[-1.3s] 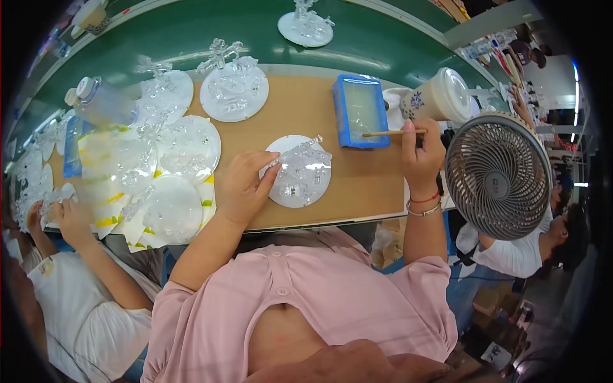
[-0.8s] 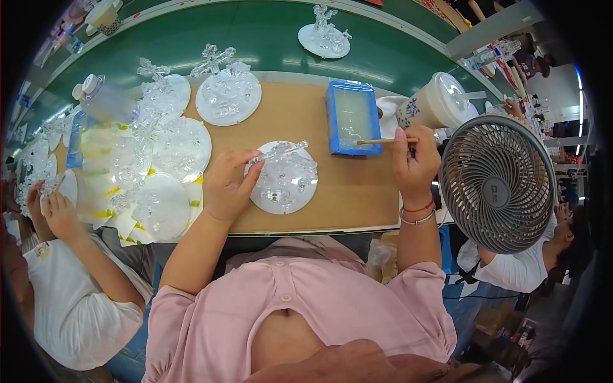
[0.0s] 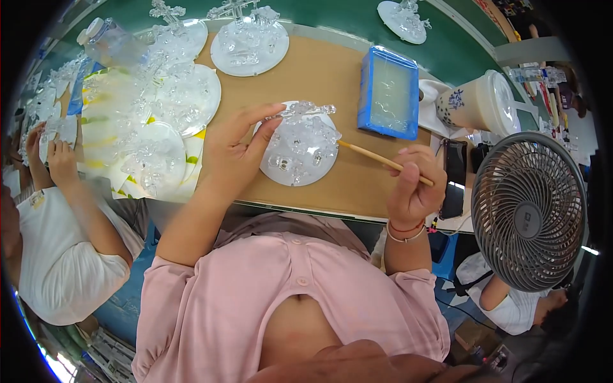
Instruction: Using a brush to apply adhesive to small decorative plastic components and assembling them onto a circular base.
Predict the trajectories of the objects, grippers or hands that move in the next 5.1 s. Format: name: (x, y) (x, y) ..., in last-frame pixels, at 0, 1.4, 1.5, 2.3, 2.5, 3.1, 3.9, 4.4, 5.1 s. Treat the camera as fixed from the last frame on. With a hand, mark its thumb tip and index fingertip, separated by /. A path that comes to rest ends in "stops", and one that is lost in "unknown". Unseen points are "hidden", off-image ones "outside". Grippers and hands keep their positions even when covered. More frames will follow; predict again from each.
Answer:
wooden-handled brush: (383, 161) (339, 160) (335, 156) (313, 172) (301, 165) (299, 133) (342, 168) (338, 195) (368, 174)
left hand: (277, 123)/(280, 105) (285, 120)/(287, 111) (285, 121)/(286, 112) (286, 127)/(287, 115) (289, 128)/(290, 116) (286, 123)/(291, 114) (279, 127)/(281, 115) (276, 132)/(277, 122) (274, 132)/(274, 123)
right hand: (411, 166)/(409, 163) (353, 171)/(360, 172) (353, 174)/(360, 175) (329, 193)/(336, 190) (311, 182)/(315, 183) (306, 147)/(302, 143) (353, 180)/(361, 177) (356, 210)/(361, 211) (379, 181)/(390, 178)

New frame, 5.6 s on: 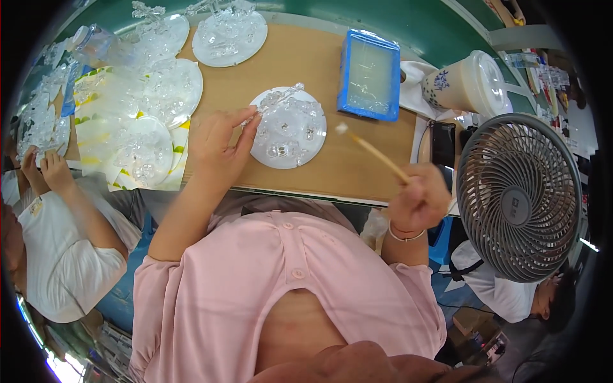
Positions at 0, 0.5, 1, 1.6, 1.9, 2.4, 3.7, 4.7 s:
wooden-handled brush: (381, 158) (408, 140) (358, 167) (355, 174) (351, 173) (328, 171) (328, 178) (405, 125)
left hand: (254, 120)/(252, 109) (264, 119)/(275, 90) (262, 172)/(278, 94) (267, 174)/(274, 117) (285, 174)/(270, 118) (283, 173)/(270, 106) (278, 164)/(270, 152) (261, 144)/(251, 113)
right hand: (399, 184)/(399, 181) (431, 155)/(429, 148) (373, 166)/(378, 162) (369, 171)/(375, 171) (367, 173)/(373, 172) (347, 181)/(352, 182) (343, 193)/(349, 193) (421, 124)/(422, 125)

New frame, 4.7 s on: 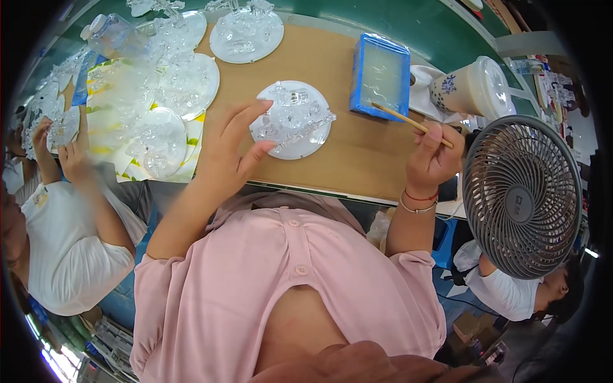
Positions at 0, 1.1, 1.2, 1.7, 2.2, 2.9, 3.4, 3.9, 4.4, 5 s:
wooden-handled brush: (412, 123) (358, 159) (362, 137) (343, 181) (337, 191) (360, 169) (394, 182) (400, 181) (420, 140) (409, 113)
clear plastic ornament on round white base: (290, 120) (287, 132) (289, 132) (292, 137) (291, 138) (294, 138) outside (446, 19) stops
clear plastic ornament on round white base: hidden hidden hidden hidden hidden outside outside outside (302, 65) (269, 123)
left hand: (274, 138)/(265, 106) (276, 161)/(276, 148) (279, 162)/(279, 150) (290, 167)/(289, 157) (288, 171)/(290, 161) (287, 168)/(293, 159) outside outside outside (265, 92)/(257, 67)
right hand: (427, 121)/(428, 122) (371, 152)/(377, 150) (373, 143)/(379, 141) (356, 188)/(362, 186) (349, 210)/(356, 208) (385, 174)/(386, 176) (426, 227)/(432, 215) (416, 219)/(425, 216) (435, 174)/(443, 168) (424, 112)/(428, 113)

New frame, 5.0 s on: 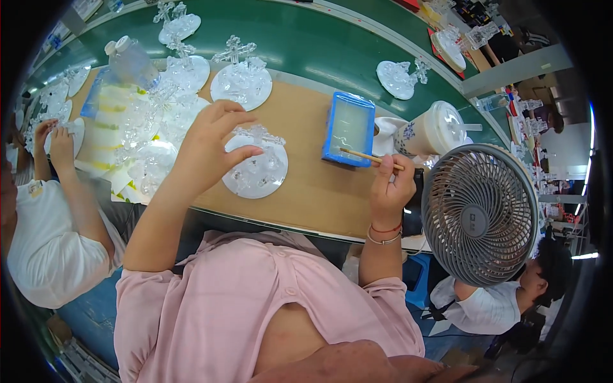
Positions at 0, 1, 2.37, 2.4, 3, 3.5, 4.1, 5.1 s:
wooden-handled brush: (372, 158) (324, 193) (271, 178) (273, 175) (304, 175) (314, 179) (342, 167) (317, 197)
clear plastic ornament on round white base: (255, 166) (278, 167) (277, 162) (277, 161) (276, 164) (278, 165) (285, 167) (277, 171)
left hand: (254, 139)/(250, 117) (260, 155)/(261, 140) (265, 159)/(276, 144) (265, 160)/(277, 143) (265, 152)/(273, 141) (266, 149)/(272, 142) (270, 153)/(274, 141) (255, 163)/(259, 137)
right hand: (385, 156)/(388, 157) (341, 204)/(351, 200) (277, 193)/(278, 191) (278, 191)/(279, 190) (316, 184)/(319, 182) (332, 183)/(334, 183) (350, 166)/(353, 167) (334, 210)/(338, 208)

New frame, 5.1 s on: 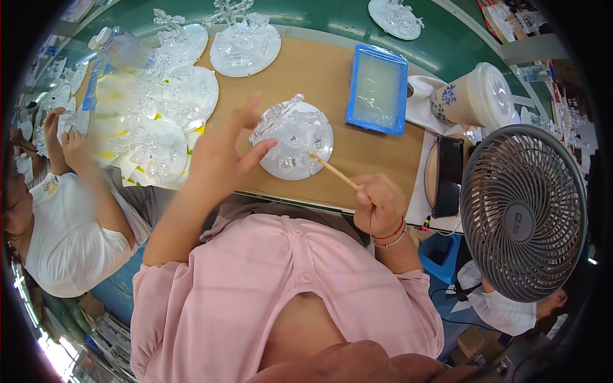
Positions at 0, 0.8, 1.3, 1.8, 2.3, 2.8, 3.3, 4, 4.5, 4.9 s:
wooden-handled brush: (338, 173) (352, 163) (359, 140) (332, 173) (401, 156) (393, 151) (347, 139) (321, 169) (334, 158) (339, 169)
clear plastic ornament on round white base: (294, 140) (295, 125) (295, 123) (294, 128) (288, 126) (283, 123) (281, 123) (273, 133) (269, 135) (268, 145)
left hand: (264, 134)/(265, 105) (275, 149)/(273, 90) (287, 151)/(274, 91) (288, 165)/(276, 101) (247, 132)/(250, 109) (248, 138)/(246, 116) (258, 140)/(260, 104) (265, 158)/(259, 126) (243, 145)/(253, 131) (257, 170)/(260, 160)
right hand: (359, 190)/(363, 188) (365, 177)/(374, 173) (367, 153)/(374, 151) (345, 192)/(353, 189) (418, 174)/(420, 173) (421, 166)/(422, 161) (353, 140)/(359, 139) (331, 171)/(336, 170) (352, 155)/(356, 154) (367, 172)/(370, 169)

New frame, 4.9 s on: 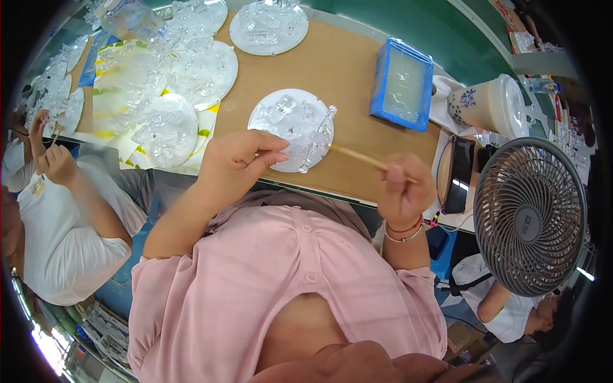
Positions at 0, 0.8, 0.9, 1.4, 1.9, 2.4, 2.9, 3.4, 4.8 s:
wooden-handled brush: (370, 160) (401, 148) (383, 143) (384, 143) (384, 155) (397, 160) (377, 181) (417, 177) (425, 127)
clear plastic ornament on round white base: (291, 130) (322, 119) (324, 120) (328, 130) (341, 138) (348, 144) (344, 139) (353, 56) outside
clear plastic ornament on round white base: (268, 27) (268, 27) (268, 27) (268, 27) (268, 27) (268, 27) (268, 27) hidden (299, 125)
left hand: (277, 156)/(282, 146) (299, 152)/(301, 136) (298, 151)/(300, 136) (306, 155)/(309, 144) (317, 160)/(318, 151) (325, 157)/(328, 153) (318, 157)/(322, 153) (342, 26)/(334, 14) (278, 101)/(276, 58)
right hand: (399, 165)/(400, 163) (427, 151)/(427, 149) (403, 143)/(403, 142) (402, 135)/(402, 135) (399, 155)/(400, 151) (409, 162)/(411, 160) (392, 185)/(394, 186) (438, 227)/(443, 211) (446, 134)/(446, 133)

